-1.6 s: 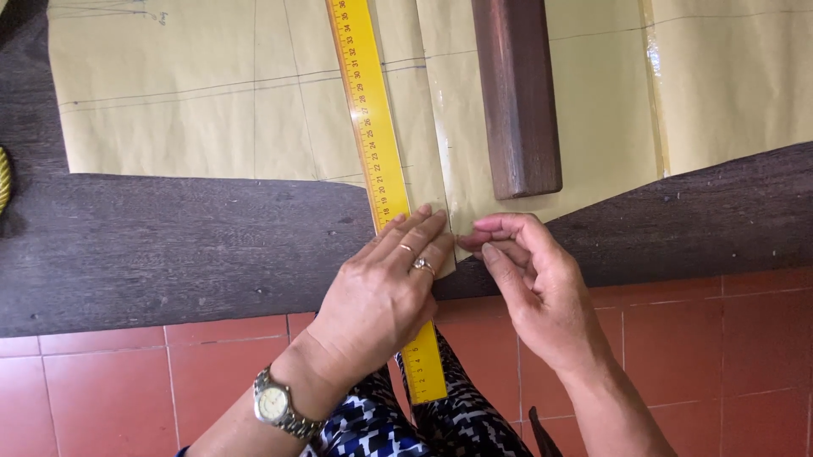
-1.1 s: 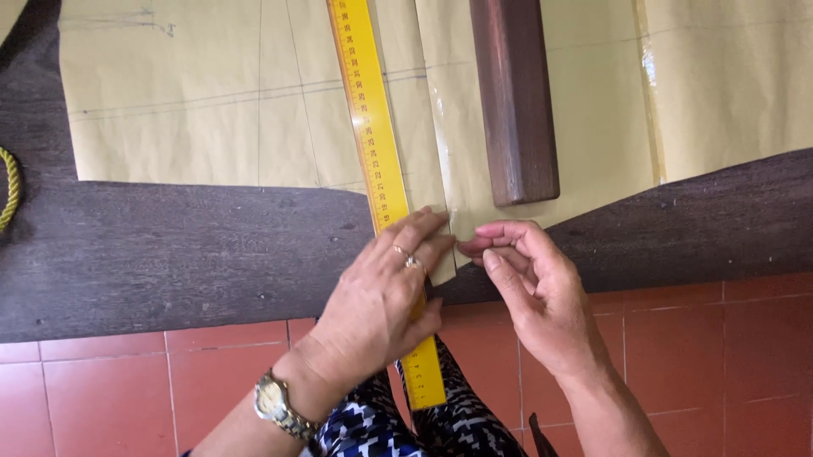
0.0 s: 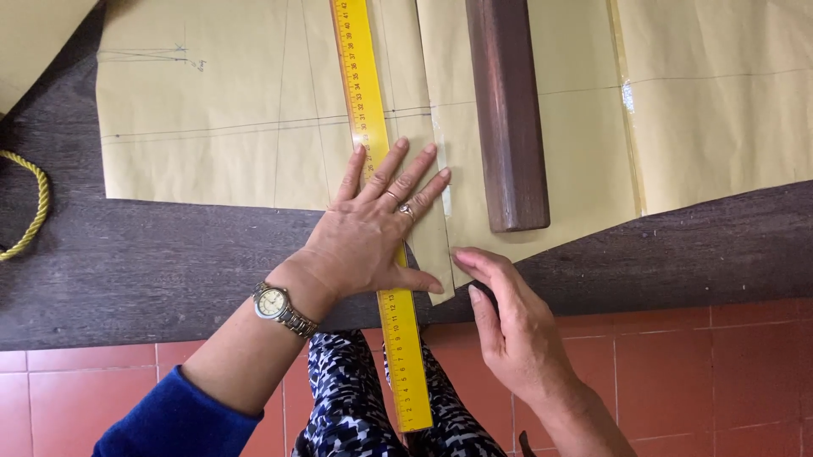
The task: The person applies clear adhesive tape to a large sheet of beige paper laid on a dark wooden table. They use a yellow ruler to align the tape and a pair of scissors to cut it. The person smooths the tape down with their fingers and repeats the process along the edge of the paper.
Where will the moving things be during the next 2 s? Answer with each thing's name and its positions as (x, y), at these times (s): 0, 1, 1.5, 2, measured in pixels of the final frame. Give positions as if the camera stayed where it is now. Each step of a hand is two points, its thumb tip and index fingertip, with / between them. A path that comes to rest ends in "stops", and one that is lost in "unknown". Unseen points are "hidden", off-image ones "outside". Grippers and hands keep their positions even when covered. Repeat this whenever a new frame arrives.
left hand: (443, 294)/(452, 172) (355, 258)/(342, 218) (331, 165)/(314, 130) (337, 170)/(320, 129)
right hand: (475, 291)/(460, 257) (514, 50)/outside outside outside

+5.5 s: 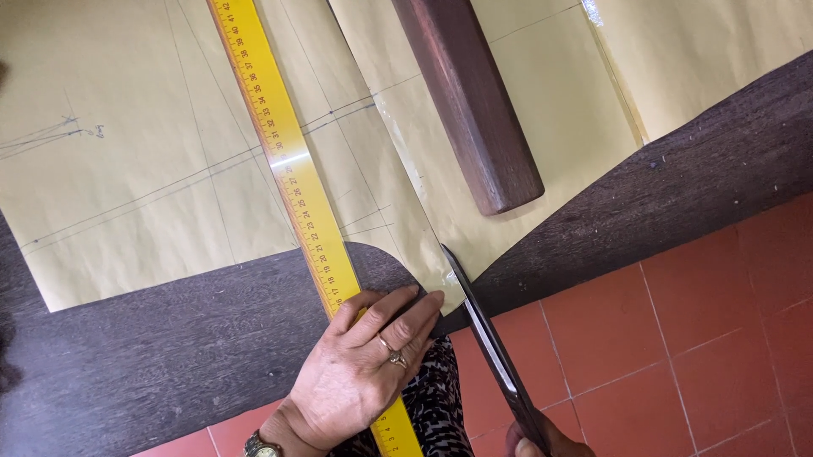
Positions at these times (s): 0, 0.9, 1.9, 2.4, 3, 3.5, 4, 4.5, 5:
green-handled scissors: (513, 387) hidden outside outside stops
small piece of clear tape: (448, 275) hidden hidden hidden (454, 267) (455, 275) (456, 285) (457, 295) (473, 270)
left hand: (430, 335)/(440, 305) (435, 335)/(445, 306) (378, 239)/(342, 169) (390, 230)/(360, 154) (440, 294)/(409, 236) (454, 304)/(439, 266) (455, 299)/(449, 267) (456, 299)/(453, 267) (459, 300)/(457, 264)

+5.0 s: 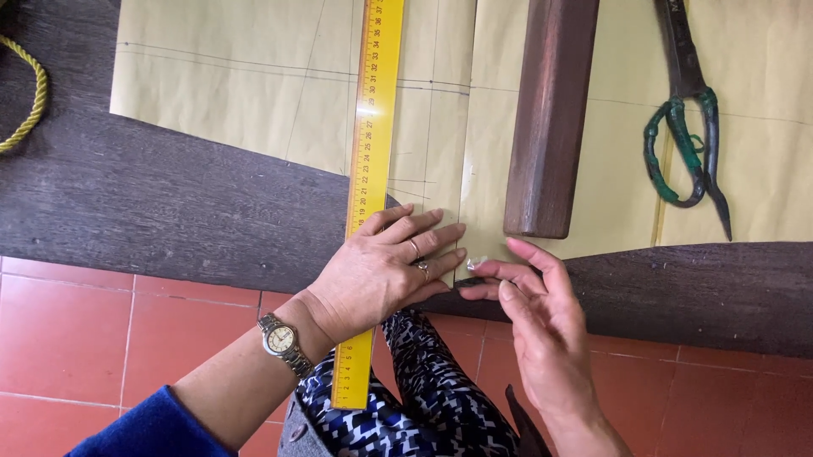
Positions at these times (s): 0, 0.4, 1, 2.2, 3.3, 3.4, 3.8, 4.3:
small piece of clear tape: (475, 263) (476, 267) (491, 266) (468, 245) (504, 242) (505, 245) (493, 249) (489, 252)
left hand: (449, 281)/(462, 253) (449, 282)/(464, 251) (450, 282)/(465, 249) (430, 274)/(447, 257) (414, 273)/(449, 248) (415, 271)/(453, 245) (397, 296)/(431, 263) (392, 305)/(436, 269)
right hand: (504, 288)/(506, 243) (516, 286)/(509, 246) (523, 284)/(523, 249) (484, 265)/(482, 225) (508, 267)/(516, 238) (505, 270)/(513, 241) (489, 273)/(502, 247) (462, 265)/(502, 251)

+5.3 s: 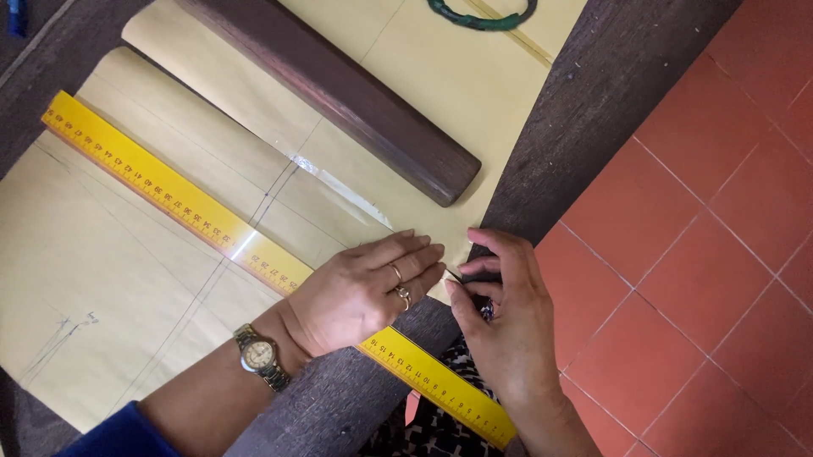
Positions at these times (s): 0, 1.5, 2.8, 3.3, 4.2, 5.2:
small piece of clear tape: (465, 260) (476, 253) (449, 274) stops
left hand: (427, 289)/(443, 273) (427, 291)/(450, 275) (426, 282)/(436, 259) (428, 285)/(436, 260) (427, 278)/(436, 258) (426, 277)/(429, 264)
right hand: (450, 280)/(468, 232) (481, 283)/(485, 250) (462, 277)/(466, 238) (450, 275)/(456, 237) (474, 254)/(460, 232) (450, 271)/(460, 237)

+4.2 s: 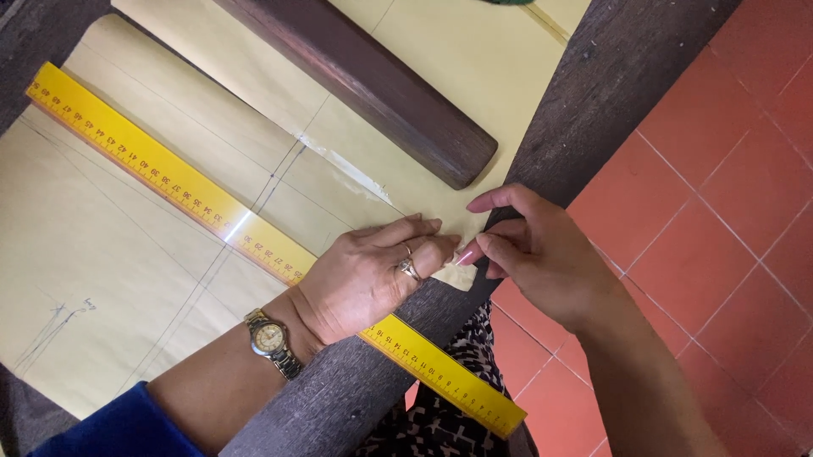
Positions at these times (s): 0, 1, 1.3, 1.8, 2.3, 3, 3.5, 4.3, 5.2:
left hand: (439, 263)/(449, 243) (437, 262)/(441, 249) (435, 259)/(434, 256) (431, 254)/(432, 254) (435, 271)/(437, 263) (432, 275)/(439, 267) (433, 276)/(440, 264) (435, 274)/(442, 262) (439, 273)/(453, 261)
right hand: (486, 239)/(471, 216) (461, 256)/(470, 221) (461, 254)/(467, 223) (437, 249)/(463, 230) (453, 249)/(468, 222) (465, 240)/(470, 222) (479, 224)/(476, 225) (482, 217)/(481, 224) (476, 211)/(479, 220)

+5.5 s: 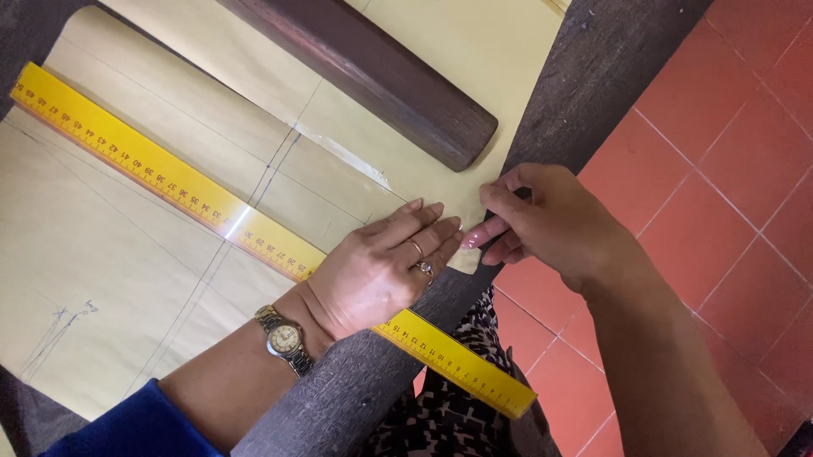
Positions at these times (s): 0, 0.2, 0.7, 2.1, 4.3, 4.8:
left hand: (449, 260)/(457, 245) (450, 260)/(457, 244) (444, 260)/(456, 245) (421, 234)/(432, 204) (450, 247)/(453, 229) (452, 245)/(454, 229)
right hand: (477, 192)/(482, 197) (476, 192)/(482, 196) (496, 190)/(501, 214) (498, 242)/(498, 229) unknown

